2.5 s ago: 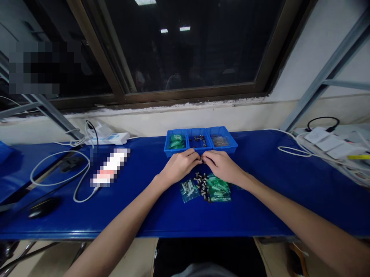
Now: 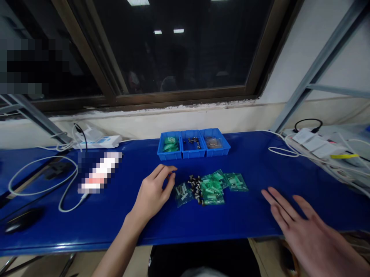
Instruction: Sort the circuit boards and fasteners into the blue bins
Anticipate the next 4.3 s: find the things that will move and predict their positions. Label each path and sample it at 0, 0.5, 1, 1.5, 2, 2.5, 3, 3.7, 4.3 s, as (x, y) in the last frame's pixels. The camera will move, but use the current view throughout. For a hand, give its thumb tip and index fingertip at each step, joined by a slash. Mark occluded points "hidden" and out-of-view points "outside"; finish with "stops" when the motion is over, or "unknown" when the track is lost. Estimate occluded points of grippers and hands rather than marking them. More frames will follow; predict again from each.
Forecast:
green circuit board bag: (211, 186) (211, 186) (211, 186) (209, 181) (206, 171) (205, 166) (199, 158) (197, 155) (199, 154)
green circuit board bag: (213, 198) (213, 198) (213, 198) (212, 192) (212, 180) stops
left hand: (174, 176)/(178, 171) (193, 144)/(196, 142) (202, 181)/(196, 171) (205, 204)/(199, 177) (205, 182)/(199, 169) (199, 172)/(201, 167) (195, 159)/(194, 158) (197, 161)/(195, 154) (193, 158)/(195, 145)
right hand: (301, 222)/(290, 195) (282, 212)/(268, 199) (215, 178)/(213, 171) (210, 188)/(208, 175) (206, 169)/(208, 166) (202, 159)/(202, 158) (200, 162)/(198, 160) (202, 155)/(204, 161) (203, 153)/(205, 157)

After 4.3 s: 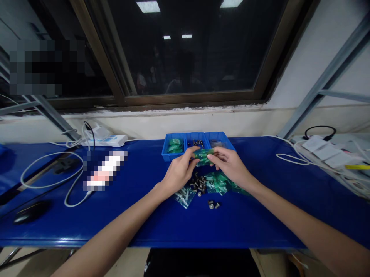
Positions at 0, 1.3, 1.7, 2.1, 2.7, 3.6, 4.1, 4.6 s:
green circuit board bag: (203, 157) (204, 159) (203, 156) (205, 156) (204, 159) (200, 157) (174, 144) (176, 145)
left hand: (198, 160)/(200, 148) (198, 163)/(206, 158) (196, 159)/(200, 154) (199, 161)/(201, 146) (201, 164)/(202, 158) (196, 160)/(203, 152) (171, 145)/(173, 139) (180, 150)/(178, 155)
right hand: (208, 156)/(210, 160) (208, 157)/(207, 150) (205, 162)/(203, 159) (206, 157)/(208, 164) (208, 155)/(206, 152) (207, 158)/(204, 158) (205, 168)/(203, 170) (206, 177)/(206, 172)

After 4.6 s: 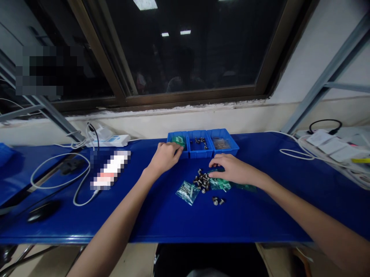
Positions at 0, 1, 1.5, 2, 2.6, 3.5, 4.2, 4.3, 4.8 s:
left hand: (183, 148)/(181, 153) (198, 169)/(204, 170) (200, 166)/(201, 165) (207, 168)/(202, 165) (202, 163)/(204, 160) (205, 165)/(202, 165) stops
right hand: (210, 174)/(210, 169) (210, 171)/(210, 171) (207, 167)/(205, 167) (206, 165)/(205, 168) stops

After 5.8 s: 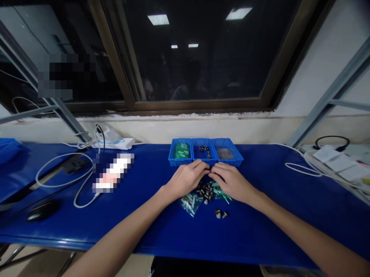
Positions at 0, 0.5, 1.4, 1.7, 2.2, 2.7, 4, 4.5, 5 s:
small black bolt: (210, 170) (210, 172) (209, 168) (206, 151) hidden hidden hidden hidden hidden
small black bolt: hidden hidden hidden hidden hidden hidden (203, 182) (199, 177) (204, 168)
left hand: (208, 173)/(209, 171) (211, 178)/(208, 177) (207, 170)/(205, 175) (199, 166)/(200, 166) (200, 175)/(202, 173) (200, 175)/(202, 173) (203, 182)/(204, 181) (198, 178)/(199, 179) (203, 172)/(206, 167)
right hand: (211, 175)/(213, 181) (213, 171)/(213, 176) (213, 171)/(210, 174) (209, 153)/(208, 153) (215, 165)/(207, 162) (222, 172)/(208, 170) (222, 169)/(209, 169) (212, 176)/(207, 180) (209, 173)/(203, 171)

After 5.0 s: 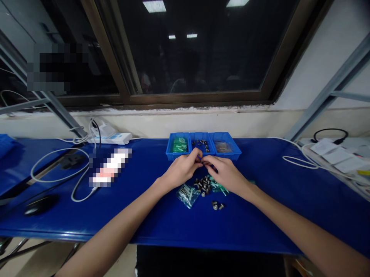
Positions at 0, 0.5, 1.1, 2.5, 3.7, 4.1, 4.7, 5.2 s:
green circuit board bag: (218, 186) (218, 186) (218, 186) (218, 186) (218, 186) (218, 186) (221, 179) (217, 162)
small black bolt: (201, 161) (205, 163) (202, 162) (203, 161) (205, 147) hidden hidden hidden
left hand: (200, 164)/(203, 160) (203, 164)/(203, 164) (200, 163)/(202, 162) (201, 163)/(204, 160) (198, 157)/(197, 158) (201, 166)/(202, 165) stops
right hand: (206, 165)/(200, 164) (204, 166)/(204, 169) (204, 164)/(205, 168) (204, 162)/(206, 169) (210, 148)/(209, 145) (210, 173)/(209, 170) (215, 180)/(218, 172) (211, 164)/(211, 156)

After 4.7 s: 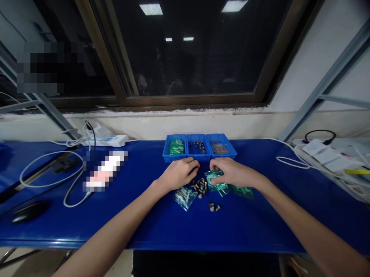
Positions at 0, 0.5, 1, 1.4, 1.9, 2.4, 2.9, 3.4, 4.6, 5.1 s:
green circuit board bag: (217, 182) (212, 163) (204, 165) (202, 162) (202, 161) (203, 162) (203, 162) (204, 158) (204, 161) (199, 153)
left hand: (198, 169)/(198, 169) (198, 169)/(203, 162) (195, 164)/(199, 161) (197, 160)/(194, 164) (199, 163)/(193, 168) (199, 164)/(194, 168) (199, 164)/(195, 167) (199, 166)/(204, 153) (197, 164)/(201, 155) (197, 159)/(193, 146)
right hand: (211, 182)/(214, 174) (207, 165)/(208, 158) (205, 159)/(202, 158) (202, 166)/(203, 166) (204, 164)/(203, 160) (204, 163)/(203, 160) (204, 164)/(204, 161) (206, 159)/(205, 158) (208, 155)/(205, 157) (204, 161)/(208, 166)

